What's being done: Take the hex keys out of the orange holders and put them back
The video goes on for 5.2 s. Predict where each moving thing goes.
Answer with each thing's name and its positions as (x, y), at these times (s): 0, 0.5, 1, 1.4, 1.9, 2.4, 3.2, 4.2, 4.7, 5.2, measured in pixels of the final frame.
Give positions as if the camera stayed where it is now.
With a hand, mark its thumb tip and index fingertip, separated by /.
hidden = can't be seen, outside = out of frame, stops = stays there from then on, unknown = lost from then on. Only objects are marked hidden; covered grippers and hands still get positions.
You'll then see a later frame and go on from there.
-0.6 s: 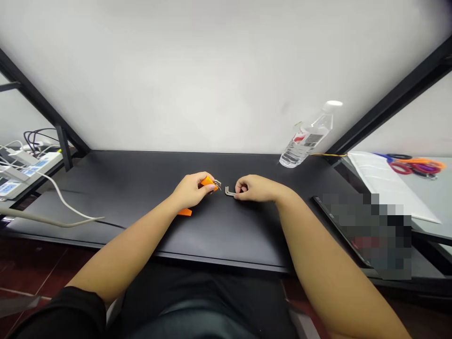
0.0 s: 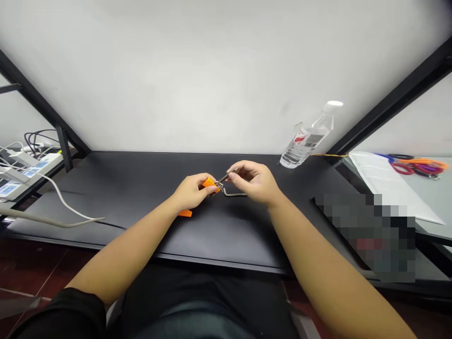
orange hex key holder: (210, 184) (212, 187) (210, 190) (210, 188) (209, 185) (210, 186) (213, 190) (210, 185) (217, 188) (217, 194)
long silver hex key: (223, 178) (225, 176) (220, 181) (219, 187) (216, 183) hidden hidden hidden hidden hidden
large silver hex key: (234, 195) (234, 195) (232, 197) (231, 198) (230, 199) (229, 171) (226, 175) (214, 178) (217, 179) (219, 183)
left hand: (217, 188)/(217, 187) (218, 191)/(217, 191) (217, 193)/(216, 196) (217, 192)/(217, 194) (215, 189)/(217, 188) (217, 189)/(218, 189) (222, 192)/(221, 194) (218, 186)/(217, 188) (222, 190)/(219, 184) (217, 181)/(215, 190)
right hand: (229, 175)/(229, 174) (226, 177)/(222, 177) (220, 187)/(212, 171) (217, 196)/(209, 176) (234, 207)/(234, 206) (234, 167)/(230, 163) (230, 172)/(225, 169) (216, 180)/(213, 186) (217, 182)/(224, 194) (218, 186)/(228, 196)

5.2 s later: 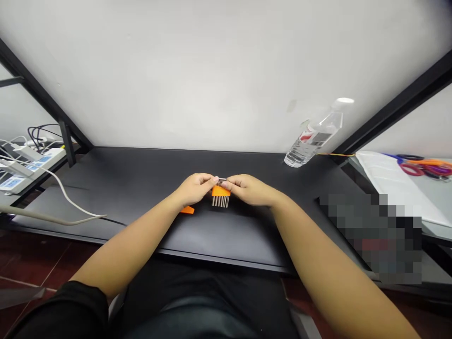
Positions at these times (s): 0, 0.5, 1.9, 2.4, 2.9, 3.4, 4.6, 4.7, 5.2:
orange hex key holder: (220, 191) (221, 203) (224, 204) (226, 197) (228, 193) hidden hidden hidden hidden
orange hex key holder: (187, 210) (187, 210) (187, 210) (187, 210) (187, 210) (187, 210) (196, 180) stops
tiny silver hex key: hidden hidden hidden hidden hidden hidden (206, 183) (208, 172) (207, 170)
left hand: (220, 178)/(217, 188) (223, 194)/(221, 194) (225, 201)/(224, 186) (206, 176)/(205, 179) (186, 167)/(187, 166) (185, 194)/(179, 194) (202, 182)/(202, 180) (204, 182)/(203, 180) (205, 180)/(203, 178)
right hand: (221, 183)/(231, 194) (227, 198)/(238, 204) (226, 190)/(235, 190) (224, 202)/(230, 191) (223, 193)/(224, 186) (211, 185)/(212, 178) (208, 187)/(212, 188) (210, 173)/(212, 175) (207, 168)/(212, 170)

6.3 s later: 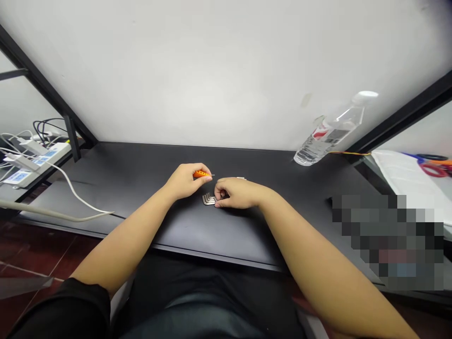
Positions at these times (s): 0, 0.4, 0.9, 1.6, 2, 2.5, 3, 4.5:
orange hex key holder: (201, 174) (202, 174) (204, 176) (201, 174) (195, 167) (197, 170) (199, 173) (202, 167)
tiny silver hex key: (213, 175) hidden hidden hidden (207, 165) (209, 168) hidden hidden
thin silver hex key: (214, 198) (219, 169) (216, 170) (212, 167) (202, 156) (205, 158) (208, 161) hidden
small silver hex key: hidden hidden hidden hidden (212, 198) (214, 185) (218, 170) (215, 162)
left hand: (209, 177)/(209, 176) (211, 179)/(210, 177) (213, 180)/(212, 179) (211, 177)/(209, 175) (207, 167)/(204, 166) (208, 171)/(205, 169) (210, 175)/(207, 174) (206, 169)/(210, 162)
right hand: (218, 204)/(221, 201) (221, 170)/(224, 171) (218, 169)/(221, 169) (217, 170)/(221, 168) (216, 205)/(218, 197) (218, 185)/(217, 186) (218, 170)/(214, 173) (222, 160)/(216, 159)

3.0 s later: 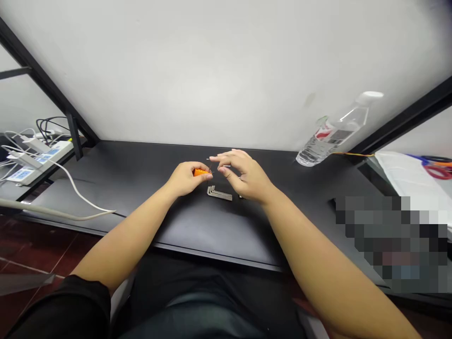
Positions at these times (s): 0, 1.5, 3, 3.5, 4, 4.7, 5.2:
small silver hex key: (220, 169) (217, 162) (215, 170) (211, 165) hidden hidden hidden
short silver hex key: (220, 193) (220, 193) (220, 193) (220, 193) (217, 198) (223, 166) (217, 168)
left hand: (212, 175)/(209, 174) (207, 168)/(211, 162) (210, 168)/(212, 167) (207, 168)/(206, 165) (209, 170)/(208, 167) (215, 175)/(215, 172) (212, 172)/(212, 170)
right hand: (220, 170)/(216, 173) (224, 159)/(218, 158) (217, 173)/(214, 176) (212, 192)/(220, 187) (219, 201)/(223, 201) (223, 162)/(220, 161) (217, 168)/(212, 172)

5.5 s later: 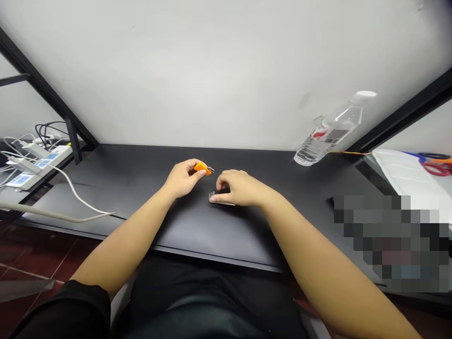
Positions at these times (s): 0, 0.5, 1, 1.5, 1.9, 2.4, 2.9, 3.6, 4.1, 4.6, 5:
orange hex key holder: (202, 169) (204, 170) (206, 172) (206, 173) (200, 166) (205, 173) (208, 178) (205, 176) (201, 170) stops
medium silver hex key: (214, 196) (217, 206) (220, 165) (215, 169) (209, 164) hidden hidden hidden hidden hidden hidden
long silver hex key: (223, 204) (223, 204) (223, 204) (223, 204) (223, 204) (219, 207) (224, 168) (216, 172) (209, 166) hidden hidden
large silver hex key: (222, 213) (222, 213) (222, 213) (222, 213) (222, 213) (222, 213) (222, 213) (222, 213) (221, 226) (238, 244) (236, 243)
left hand: (207, 171)/(207, 169) (209, 173)/(209, 171) (212, 177)/(212, 174) (212, 176)/(211, 174) (206, 168)/(206, 167) (211, 177)/(210, 174) (215, 181)/(215, 179) (214, 181)/(213, 182) (207, 173)/(207, 171) stops
right hand: (211, 197)/(218, 190) (216, 209)/(223, 207) (221, 162)/(221, 159) (216, 166)/(211, 164) (216, 209)/(224, 203) (226, 210)/(227, 209) (224, 165)/(220, 163) (211, 180)/(205, 163) (220, 217)/(220, 212) (226, 238)/(233, 221) (222, 224)/(228, 217)

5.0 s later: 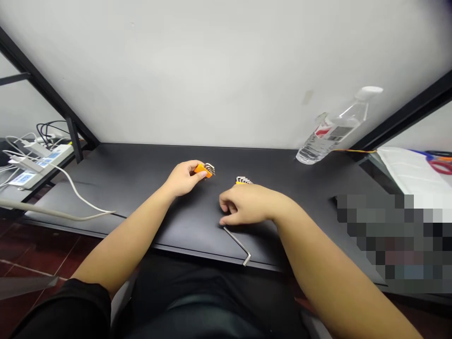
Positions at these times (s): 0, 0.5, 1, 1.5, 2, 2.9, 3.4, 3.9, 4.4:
orange hex key holder: (203, 170) (204, 171) (206, 175) (206, 175) (212, 187) (213, 197) (205, 197) (206, 200) (208, 201)
large silver hex key: (238, 243) (213, 214) (212, 202) (220, 166) (219, 177) (211, 187) hidden hidden hidden
left hand: (208, 173)/(209, 172) (208, 174)/(210, 172) (210, 178)/(211, 177) (210, 178)/(211, 178) (216, 190)/(216, 192) (217, 189)/(214, 192) (212, 186)/(211, 191) (206, 186)/(208, 188) (209, 191)/(210, 189)
right hand: (224, 223)/(230, 216) (216, 224)/(222, 217) (224, 207)/(222, 208) (231, 166)/(225, 165) (224, 180)/(218, 181) (215, 189)/(228, 196) (212, 190)/(220, 199) (213, 193)/(223, 193) (217, 193)/(224, 191)

